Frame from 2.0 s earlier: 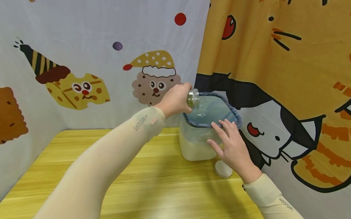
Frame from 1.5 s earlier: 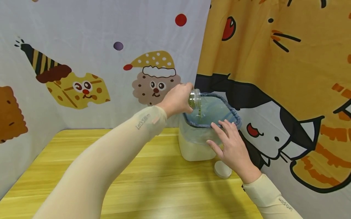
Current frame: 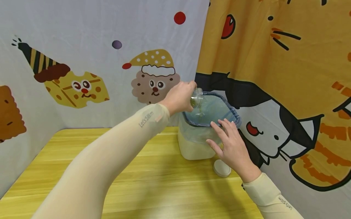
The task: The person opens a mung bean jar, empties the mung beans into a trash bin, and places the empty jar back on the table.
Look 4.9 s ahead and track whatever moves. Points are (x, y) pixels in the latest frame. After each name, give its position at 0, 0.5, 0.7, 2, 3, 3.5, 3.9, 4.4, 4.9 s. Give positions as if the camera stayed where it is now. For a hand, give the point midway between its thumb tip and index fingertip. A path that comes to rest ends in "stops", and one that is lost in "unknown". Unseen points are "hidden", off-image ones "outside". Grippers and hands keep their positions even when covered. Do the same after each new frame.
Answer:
small clear plastic jar: (195, 98) (196, 98) (196, 98) (198, 99) (199, 99) (200, 100) (201, 101) stops
left hand: (195, 98) (195, 99) (196, 99) (196, 99) (198, 98) (200, 98) (200, 96) (202, 95) (203, 96)

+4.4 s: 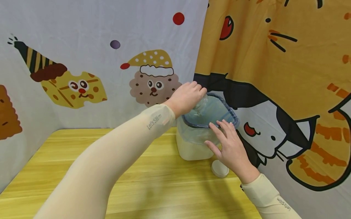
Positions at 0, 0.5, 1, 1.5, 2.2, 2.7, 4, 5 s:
small clear plastic jar: (200, 103) (199, 103) (200, 105) (200, 110) (200, 110) (203, 98) (132, 106) (101, 152)
left hand: (201, 95) (202, 96) (205, 98) (209, 105) (209, 105) (203, 95) (133, 104) (105, 150)

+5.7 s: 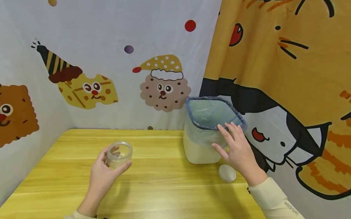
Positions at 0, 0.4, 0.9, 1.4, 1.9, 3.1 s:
small clear plastic jar: (119, 155) (119, 157) (120, 158) (122, 159) (120, 159) (129, 150)
left hand: (124, 154) (123, 155) (125, 157) (126, 158) (124, 160) (132, 150)
right hand: (218, 137) (222, 138) (234, 147) (225, 159) (226, 162) (225, 162)

